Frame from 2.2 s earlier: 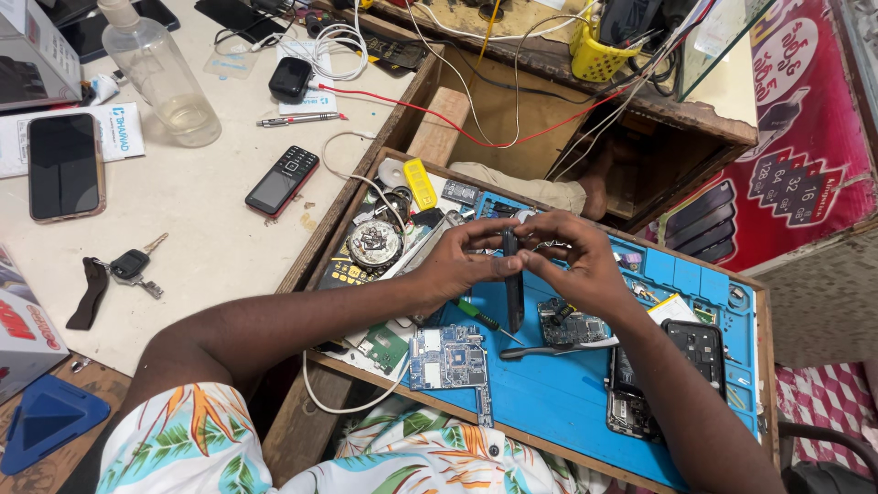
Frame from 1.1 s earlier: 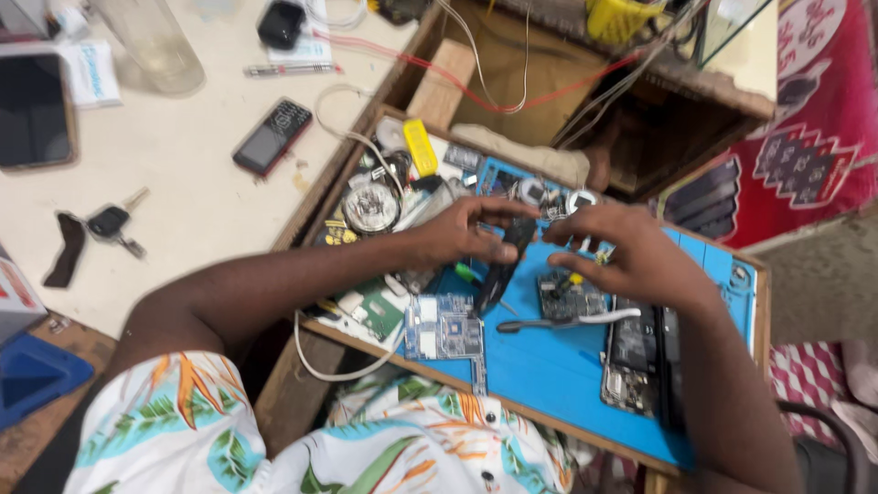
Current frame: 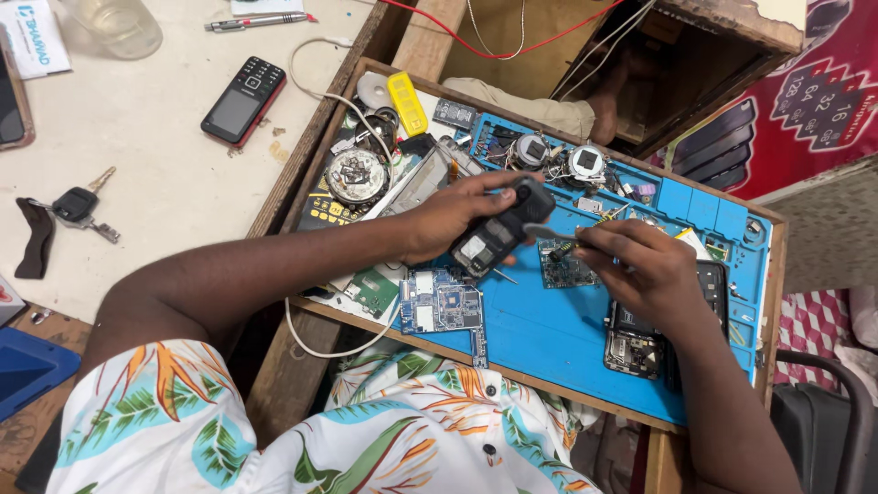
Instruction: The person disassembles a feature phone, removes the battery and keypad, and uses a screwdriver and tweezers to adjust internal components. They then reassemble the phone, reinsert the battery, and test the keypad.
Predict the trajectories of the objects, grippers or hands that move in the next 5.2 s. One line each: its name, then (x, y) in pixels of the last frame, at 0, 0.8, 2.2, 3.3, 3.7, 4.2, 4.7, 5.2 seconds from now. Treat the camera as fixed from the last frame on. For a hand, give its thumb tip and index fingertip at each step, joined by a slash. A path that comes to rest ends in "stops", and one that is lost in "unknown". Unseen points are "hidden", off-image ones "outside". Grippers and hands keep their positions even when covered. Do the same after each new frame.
dark feature phone: (502, 228) (492, 258) (489, 252) (492, 255) (494, 267) (493, 264) (484, 261) (481, 257)
grey and white cleaning toothbrush: (582, 240) (577, 279) (571, 251) (533, 285) (576, 229) (597, 244) (567, 253) (528, 284)
left hand: (514, 191)/(544, 177) (511, 217)/(521, 252) (515, 194)/(537, 239) (512, 182)/(553, 238) (512, 189)/(549, 255) (515, 189)/(550, 251) (506, 192)/(503, 252) (511, 200)/(499, 259)
right hand: (581, 259)/(582, 235) (572, 291)/(574, 273) (563, 269)/(563, 249) (546, 291)/(535, 276) (576, 247)/(573, 233) (584, 255)/(580, 244) (566, 260)/(563, 252) (536, 294)/(532, 286)

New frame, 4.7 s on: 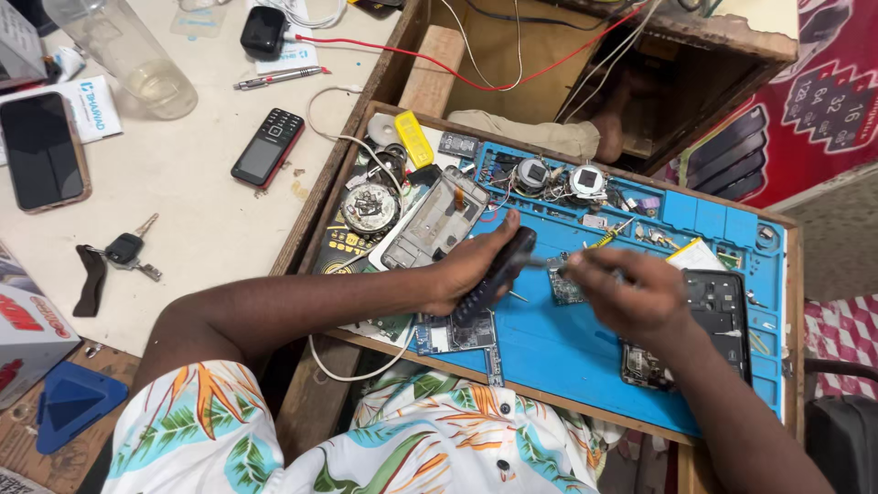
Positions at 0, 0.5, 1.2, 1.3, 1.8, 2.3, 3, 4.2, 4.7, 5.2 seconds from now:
dark feature phone: (494, 277) (490, 273) (493, 272) (494, 271) (489, 256) (479, 230) (475, 229) (491, 271) (478, 224) (478, 226)
grey and white cleaning toothbrush: (567, 265) (534, 297) (534, 286) (542, 268) (532, 292) (531, 281) (525, 305) (543, 332) (524, 301) (524, 300)
left hand: (510, 211)/(512, 268) (516, 219)/(507, 275) (517, 254)/(533, 271) (513, 247)/(533, 268) (495, 245)/(520, 239) (488, 194)/(499, 192) (483, 205)/(490, 193) (520, 304)/(501, 271) (499, 222)/(488, 193) (477, 174)/(494, 185)
right hand: (570, 272)/(565, 265) (544, 306)/(539, 299) (552, 294)/(533, 284) (557, 274)/(543, 265) (543, 307)/(530, 281) (532, 296)/(528, 275) (523, 312)/(515, 287) (535, 315)/(517, 303) (517, 307)/(513, 285) (516, 317)/(520, 292)

